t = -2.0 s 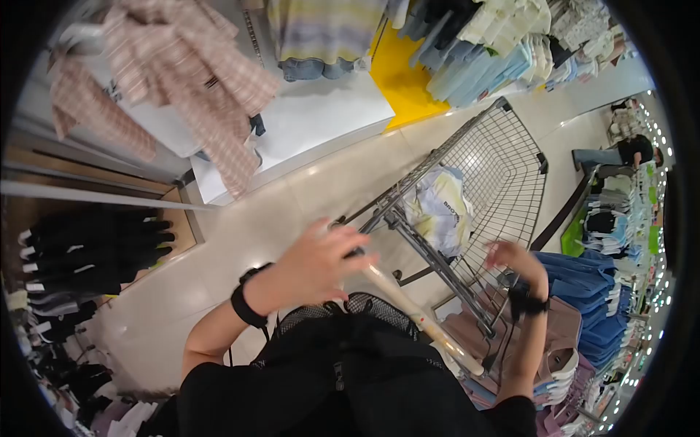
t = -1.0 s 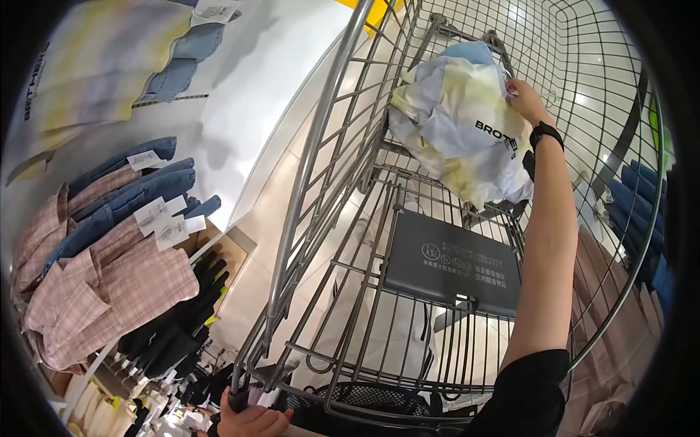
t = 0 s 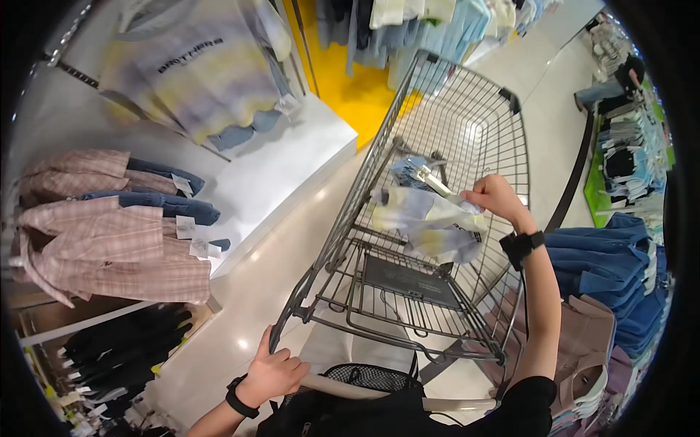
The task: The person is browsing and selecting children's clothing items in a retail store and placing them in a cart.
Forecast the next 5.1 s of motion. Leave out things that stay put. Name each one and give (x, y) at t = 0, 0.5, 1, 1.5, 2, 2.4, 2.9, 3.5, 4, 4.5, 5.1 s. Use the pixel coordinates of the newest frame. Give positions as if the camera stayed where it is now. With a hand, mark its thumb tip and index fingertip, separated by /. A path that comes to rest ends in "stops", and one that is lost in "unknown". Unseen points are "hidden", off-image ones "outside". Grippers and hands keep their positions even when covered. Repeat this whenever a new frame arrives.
metal shopping cart: (427, 235) (425, 239) (405, 218) stops
yellow and lilac tie-dye T-shirt on hanger: (429, 222) (445, 262) (381, 305) (381, 305) (381, 305) (381, 305) (381, 305) (381, 305) (393, 172) (392, 175) (405, 166)
blue denim shorts on clip hanger: (411, 173) (427, 181) (439, 258) hidden hidden hidden (203, 393) (257, 401) (247, 375) (267, 376) (265, 378)
left hand: (297, 370)/(294, 369) (304, 384)/(295, 373) (426, 301)/(435, 264) unknown
right hand: (466, 190)/(486, 199) (506, 179)/(512, 209) (553, 171)/(546, 217) unknown

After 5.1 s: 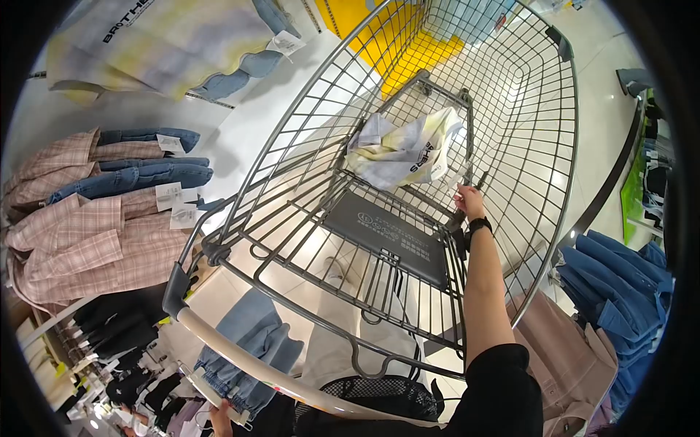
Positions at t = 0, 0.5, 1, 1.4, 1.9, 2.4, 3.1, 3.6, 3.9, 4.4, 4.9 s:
yellow and lilac tie-dye T-shirt on hanger: (405, 151) (405, 153) (431, 177) hidden hidden hidden hidden outside outside outside outside
blue denim shorts on clip hanger: (247, 352) (253, 345) (238, 347) (212, 349) (142, 405) outside outside stops
left hand: (223, 399)/(221, 397) (222, 397)/(220, 394) (217, 372)/(215, 368) (193, 368)/(191, 364) (126, 410)/(123, 405) outside/(121, 428) outside outside stops
right hand: (460, 181)/(460, 186) (447, 189)/(445, 192) (509, 78)/(517, 66) unknown

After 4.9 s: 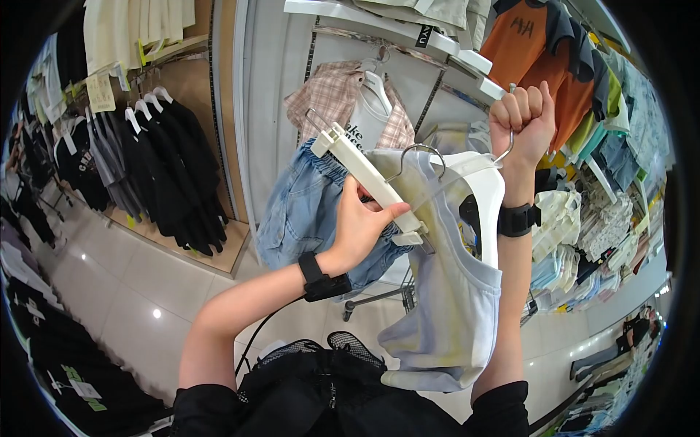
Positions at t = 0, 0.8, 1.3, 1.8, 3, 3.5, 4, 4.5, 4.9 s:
metal shopping cart: (402, 295) (402, 295) (402, 295) (402, 295) (479, 299) (487, 318) (499, 329) (502, 324) (505, 333)
yellow and lilac tie-dye T-shirt on hanger: (423, 274) (385, 285) (413, 233) hidden (401, 232) (462, 232) (495, 213) (498, 194) (494, 183)
blue denim shorts on clip hanger: (312, 213) hidden hidden hidden (444, 264) (461, 279) (473, 290) (500, 247) (503, 237)
left hand: (404, 201)/(378, 174) (389, 238)/(392, 222) (354, 181)/(343, 135) unknown

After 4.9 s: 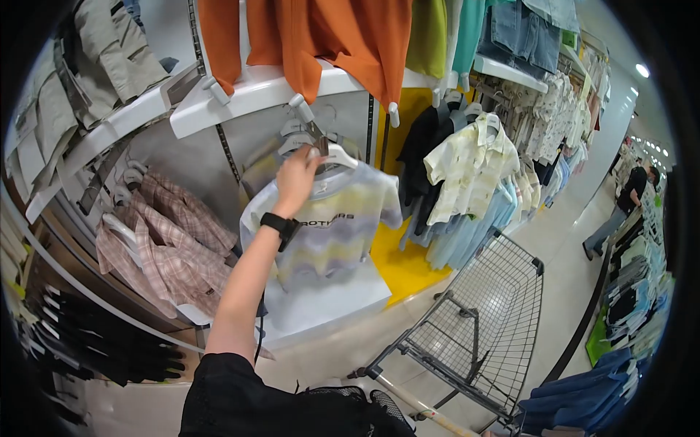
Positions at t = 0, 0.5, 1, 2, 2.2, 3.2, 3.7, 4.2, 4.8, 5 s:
metal shopping cart: (476, 333) (485, 334) (488, 338) (488, 271) stops
yellow and lilac tie-dye T-shirt on hanger: (323, 219) (342, 232) (303, 232) (295, 248) (288, 254) (240, 266) (241, 295) (331, 260) (309, 252) (322, 245)
blue denim shorts on clip hanger: (379, 286) (380, 261) (362, 265) (332, 245) (303, 242) (286, 283) (304, 279) (409, 314) (343, 317) (315, 317)
left hand: (324, 156)/(313, 151) (333, 196)/(332, 185) (343, 282)/(354, 266) (342, 285)/(339, 275) (328, 286)/(324, 281) (300, 295)/(298, 299) (301, 311)/(293, 309) (303, 305)/(299, 291) (338, 313)/(335, 300) (326, 310)/(323, 291)
right hand: outside/(485, 431) (475, 432)/(496, 429) (496, 425)/(516, 418) (351, 269)/(352, 254) (334, 293)/(330, 284) (342, 269)/(345, 260) (347, 304)/(347, 279) (394, 256)/(396, 254) (326, 306)/(327, 295) (344, 285)/(334, 287)

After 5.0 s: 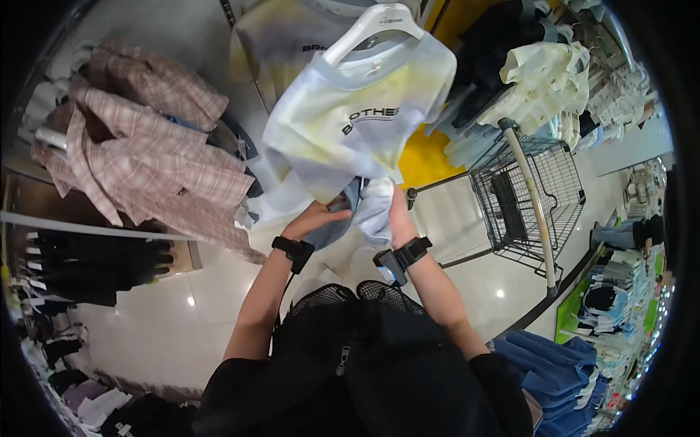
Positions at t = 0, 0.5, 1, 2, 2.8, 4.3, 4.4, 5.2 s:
yellow and lilac tie-dye T-shirt on hanger: (359, 120) (360, 144) (345, 123) (371, 133) (375, 168) (338, 104) (338, 104) (392, 177)
blue denim shorts on clip hanger: (337, 219) (315, 248) (282, 233) (348, 254) (299, 211) hidden hidden (381, 172)
left hand: (355, 214)/(349, 183) (328, 227)/(330, 215) (280, 228)/(290, 226) (360, 260)/(370, 251) (399, 283)/(400, 271) (296, 239)/(299, 234) (297, 231)/(301, 226) (376, 251)/(377, 246)
right hand: (381, 180)/(368, 181) (395, 176)/(378, 170) (330, 201)/(350, 192) (394, 192)/(375, 191) (413, 226)/(401, 229) (361, 252)/(355, 238) (393, 252)/(390, 239) (409, 220)/(416, 196)

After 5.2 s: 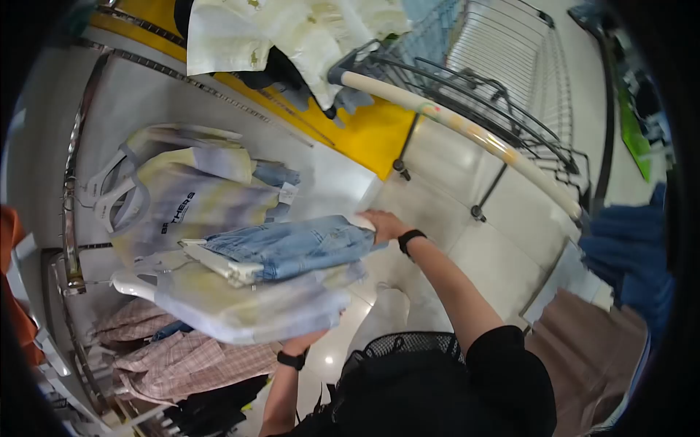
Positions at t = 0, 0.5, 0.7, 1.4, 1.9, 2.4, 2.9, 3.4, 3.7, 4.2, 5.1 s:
yellow and lilac tie-dye T-shirt on hanger: (252, 304) (230, 312) (222, 326) (221, 293) (200, 316) (195, 305) (231, 298) stops
blue denim shorts on clip hanger: (293, 246) (256, 266) (273, 280) (267, 259) (269, 293) (274, 300) (262, 306) (264, 293) (272, 264) stops
yellow and lilac tie-dye T-shirt on hanger: (191, 202) (191, 202) (191, 202) (191, 202) (191, 202) (193, 196) (232, 193) (239, 196) (239, 199) (232, 210) (212, 277)
left hand: (336, 316)/(339, 308) (329, 305)/(315, 303) (313, 319)/(301, 319) (358, 299)/(343, 297) (331, 338)/(331, 339) (331, 335)/(332, 335) (336, 314)/(334, 311) (341, 287)/(348, 287) (352, 260)/(351, 252) (368, 262)/(364, 257) (334, 307)/(330, 306)
right hand: (372, 242)/(361, 213) (359, 308)/(361, 307) (377, 275)/(376, 274) (386, 305)/(385, 304) (321, 190)/(310, 174) (302, 205)/(301, 205) (348, 230)/(337, 221) (357, 228)/(343, 217) (364, 231)/(350, 222) (360, 226)/(352, 221) (312, 183)/(310, 188)

